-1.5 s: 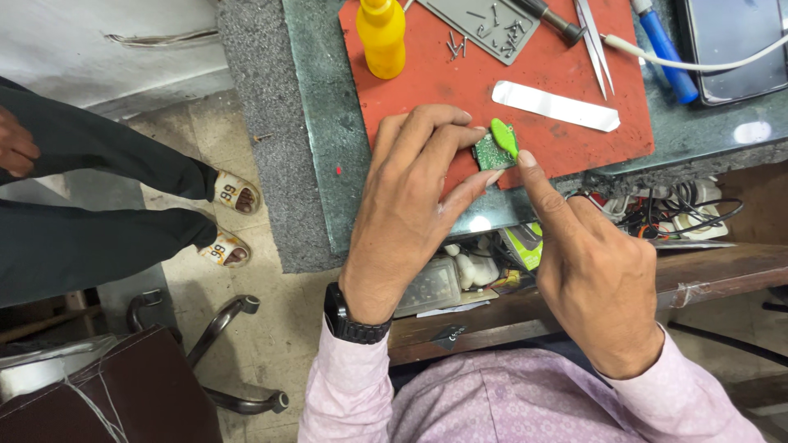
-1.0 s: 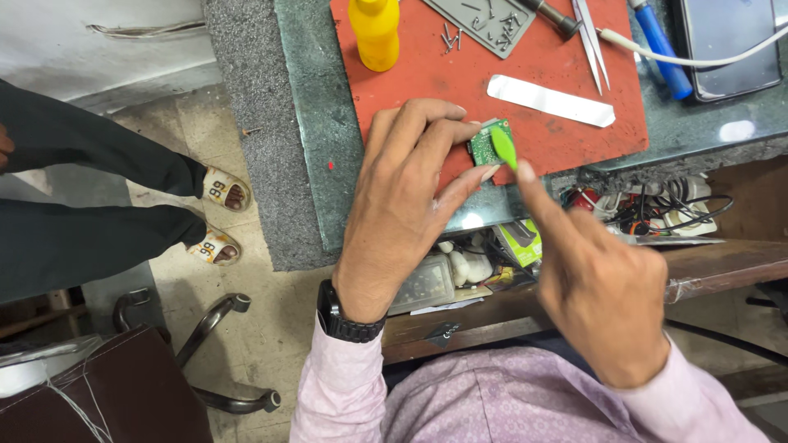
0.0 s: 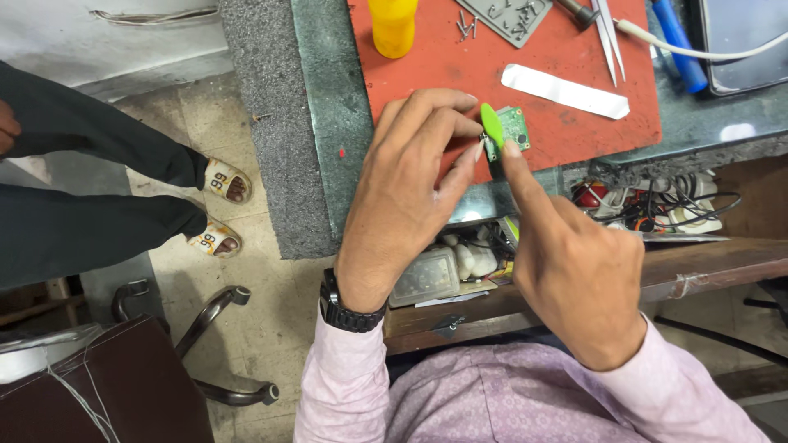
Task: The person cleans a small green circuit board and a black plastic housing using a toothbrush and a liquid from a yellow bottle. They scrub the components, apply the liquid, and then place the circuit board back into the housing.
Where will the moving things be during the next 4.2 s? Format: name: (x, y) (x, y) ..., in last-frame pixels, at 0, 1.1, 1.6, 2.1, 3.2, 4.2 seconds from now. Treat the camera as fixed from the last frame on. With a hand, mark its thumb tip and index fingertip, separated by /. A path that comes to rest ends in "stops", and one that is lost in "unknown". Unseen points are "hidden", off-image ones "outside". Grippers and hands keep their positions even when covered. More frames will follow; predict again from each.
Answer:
green and purple toothbrush: (497, 133) (514, 117) (551, 144) (545, 152) (508, 159) (507, 119)
left hand: (474, 155)/(471, 133) (480, 149)/(477, 132) (478, 162)/(498, 94) (490, 175)/(477, 115) (494, 169)/(473, 121) (486, 166)/(468, 120)
right hand: (542, 226)/(513, 160) (549, 211)/(526, 134) (572, 215)/(567, 156) (571, 236)/(573, 183) (556, 222)/(527, 160) (561, 221)/(536, 163)

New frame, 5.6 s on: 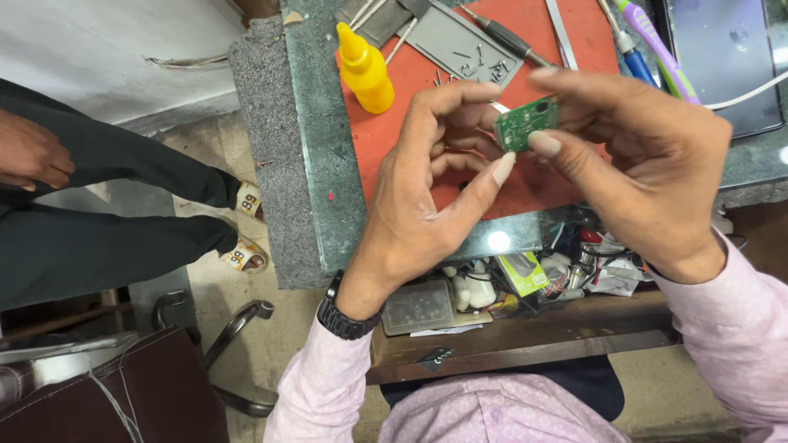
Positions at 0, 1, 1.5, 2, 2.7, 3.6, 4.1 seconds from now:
small green circuit board: (526, 124) (522, 156) (518, 153) (513, 154) (491, 166) (485, 173) (481, 172)
white charging cable: (739, 100) (739, 100) (739, 100) (739, 100) (739, 100) outside hidden
left hand: (502, 166)/(481, 109) (515, 192)/(489, 144) (516, 193)/(485, 143) (502, 176)/(493, 132) (504, 173)/(480, 142) (507, 177)/(490, 163) (501, 176)/(488, 162)
right hand: (538, 144)/(547, 78) (578, 121)/(569, 93) (578, 130)/(543, 111) (536, 156)/(543, 108) outside outside outside

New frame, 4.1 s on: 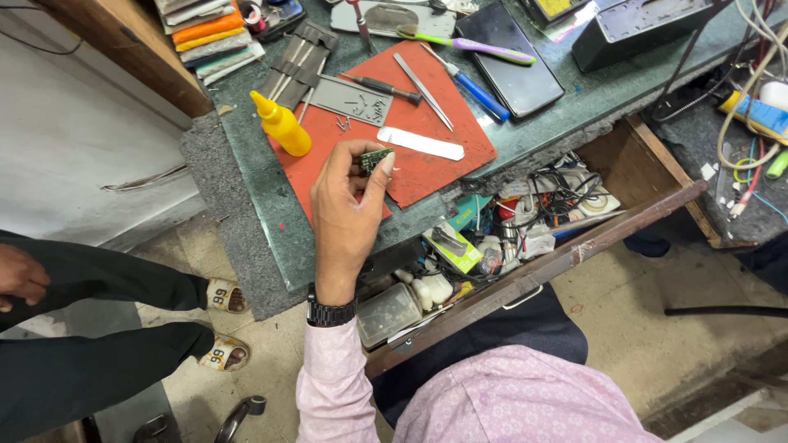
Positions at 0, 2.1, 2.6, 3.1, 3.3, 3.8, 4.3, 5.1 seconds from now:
small green circuit board: (374, 159) (316, 188) (313, 186) (309, 180) hidden hidden hidden hidden
green and purple toothbrush: (468, 44) (468, 44) (426, 45) (467, 60) (487, 68) (447, 115) (479, 86) (512, 145)
black plastic housing: hidden (399, 167) (383, 183) (407, 167) (398, 181) stops
left hand: (390, 159)/(379, 154) (282, 190)/(295, 177) (301, 190)/(307, 175) (408, 167)/(406, 134) (403, 149)/(405, 126) (378, 117)/(389, 87) (426, 136)/(433, 123) (434, 133)/(444, 126)
right hand: (696, 156)/(684, 155) (366, 222)/(328, 195) (461, 45)/(463, 39) (490, 24)/(489, 30) (466, 93)/(471, 95) (424, 149)/(428, 149) (444, 118)/(448, 122) (513, 151)/(505, 125)

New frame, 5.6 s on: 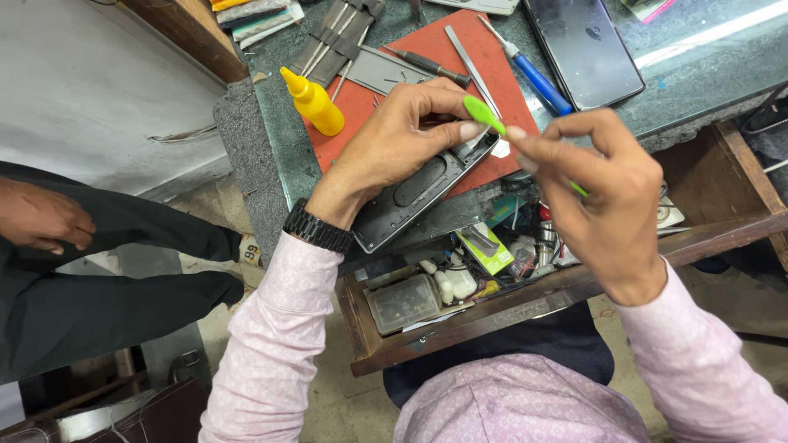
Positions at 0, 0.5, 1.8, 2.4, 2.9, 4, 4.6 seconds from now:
green and purple toothbrush: (523, 143) (523, 149) hidden (572, 127) (562, 120) (601, 54) outside
yellow squeeze bottle: (316, 106) (316, 106) hidden (556, 109) (550, 102) (579, 53) (492, 26)

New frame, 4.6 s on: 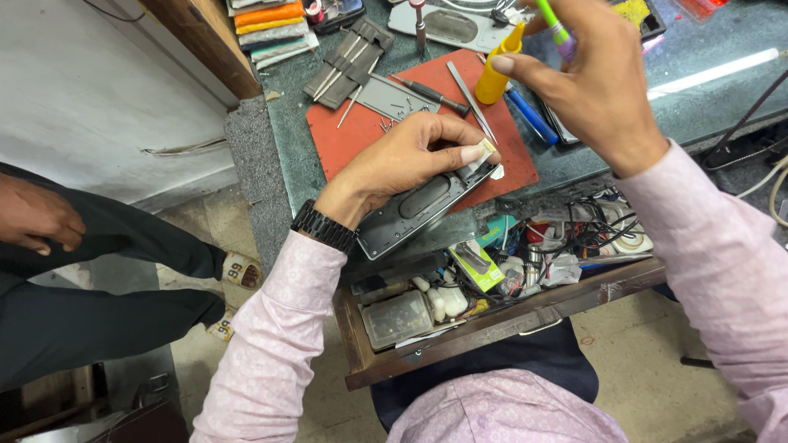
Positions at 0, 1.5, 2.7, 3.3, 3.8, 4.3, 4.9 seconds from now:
green and purple toothbrush: (560, 34) (523, 186) (510, 166) (528, 164) (523, 166) (528, 172) (513, 172)
right hand: (510, 56)/(536, 15) (539, 214)/(531, 178) (529, 196)/(522, 165) (541, 194)/(536, 163) (533, 191)/(527, 160) (541, 196)/(535, 167) (524, 191)/(517, 165)

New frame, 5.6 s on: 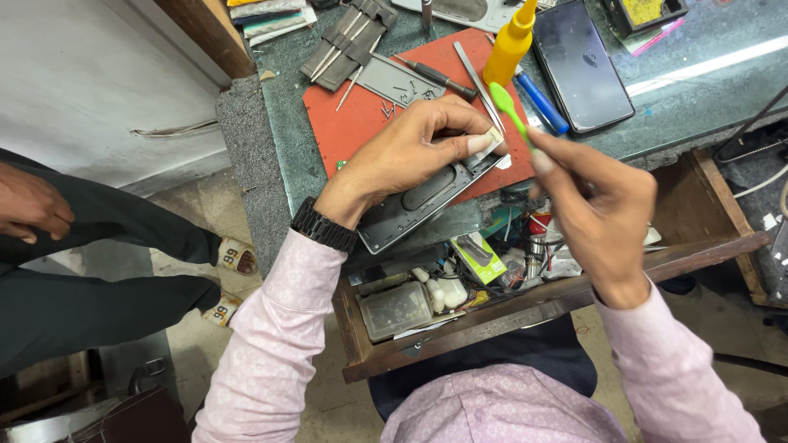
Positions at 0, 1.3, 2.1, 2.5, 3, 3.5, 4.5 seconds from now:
green and purple toothbrush: (527, 138) (519, 165) (529, 155) (507, 142) (504, 146) (504, 154) (513, 167)
right hand: (540, 167)/(536, 137) (534, 187)/(530, 159) (545, 182)/(542, 150) (520, 164)/(517, 136) (518, 170)/(515, 142) (521, 178)/(516, 149) (531, 192)/(527, 162)

